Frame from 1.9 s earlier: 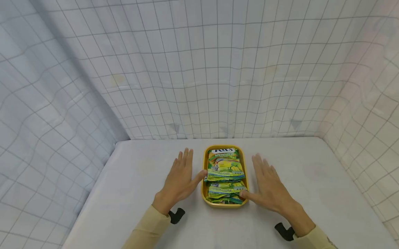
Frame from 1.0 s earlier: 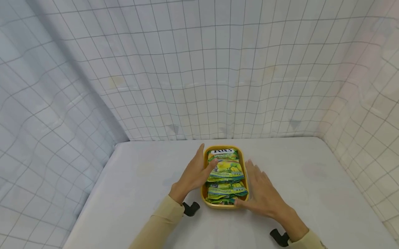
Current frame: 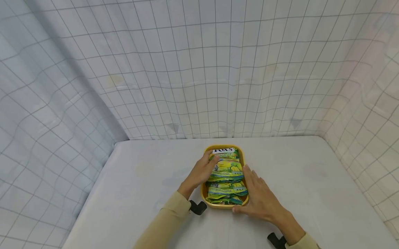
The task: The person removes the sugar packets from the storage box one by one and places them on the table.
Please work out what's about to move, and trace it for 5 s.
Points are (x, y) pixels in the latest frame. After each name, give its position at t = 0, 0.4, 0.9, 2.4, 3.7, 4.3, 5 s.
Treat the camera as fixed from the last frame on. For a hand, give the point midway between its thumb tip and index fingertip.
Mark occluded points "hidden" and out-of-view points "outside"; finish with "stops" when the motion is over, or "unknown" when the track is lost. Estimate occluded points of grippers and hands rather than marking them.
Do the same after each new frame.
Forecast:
green and yellow Fox's candy packet: (225, 165) (225, 165) (225, 165) (226, 163) (192, 153) (180, 158) (182, 167)
left hand: (209, 152) (212, 153) (214, 155) (216, 156) (181, 149) (169, 153) (172, 163)

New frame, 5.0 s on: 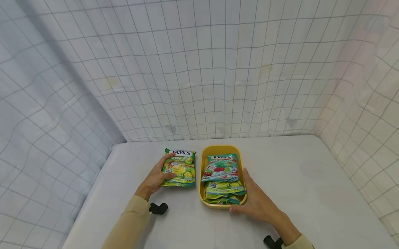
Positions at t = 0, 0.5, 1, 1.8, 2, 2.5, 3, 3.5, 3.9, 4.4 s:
left hand: (170, 165) (172, 166) (170, 165) (166, 158) (169, 154) (176, 148) (185, 144) (196, 147) (201, 152) (205, 158)

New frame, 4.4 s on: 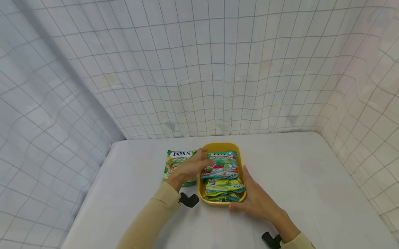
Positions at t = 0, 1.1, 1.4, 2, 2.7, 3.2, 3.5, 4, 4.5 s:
teal Fox's candy packet: (221, 165) (223, 164) (224, 164) (224, 164) (225, 164) (224, 163) (222, 161) (214, 159) (205, 156)
left hand: (204, 155) (211, 159) (208, 158) (209, 155) (213, 156) (212, 155) (209, 154) (202, 152) (192, 151)

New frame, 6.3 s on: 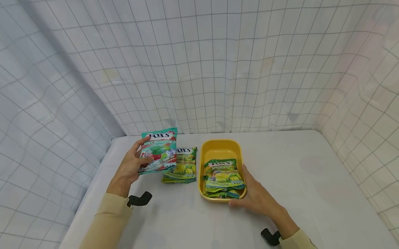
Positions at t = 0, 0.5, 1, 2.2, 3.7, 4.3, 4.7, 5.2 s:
teal Fox's candy packet: (158, 151) (152, 155) (145, 161) (153, 163) (159, 165) stops
left hand: (146, 146) (140, 151) (134, 156) (140, 159) (133, 152) (142, 145) (152, 143) (159, 143)

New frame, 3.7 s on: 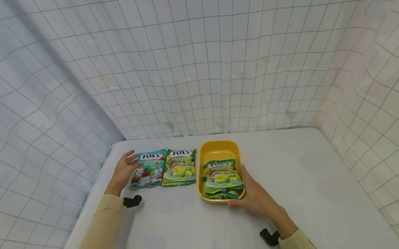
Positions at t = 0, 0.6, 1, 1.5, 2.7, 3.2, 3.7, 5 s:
left hand: (132, 156) (141, 149) (150, 146) (158, 147) (175, 152) (185, 154) (194, 159) (211, 170)

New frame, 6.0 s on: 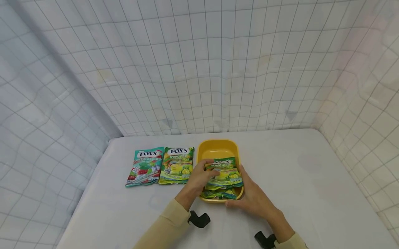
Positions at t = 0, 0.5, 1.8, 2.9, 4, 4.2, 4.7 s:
green and yellow Fox's candy packet: (224, 174) (224, 169) (222, 164) (205, 163) (179, 171) (176, 174) (171, 184)
left hand: (211, 165) (210, 161) (209, 156) (193, 157) (168, 166) (165, 169) (159, 177)

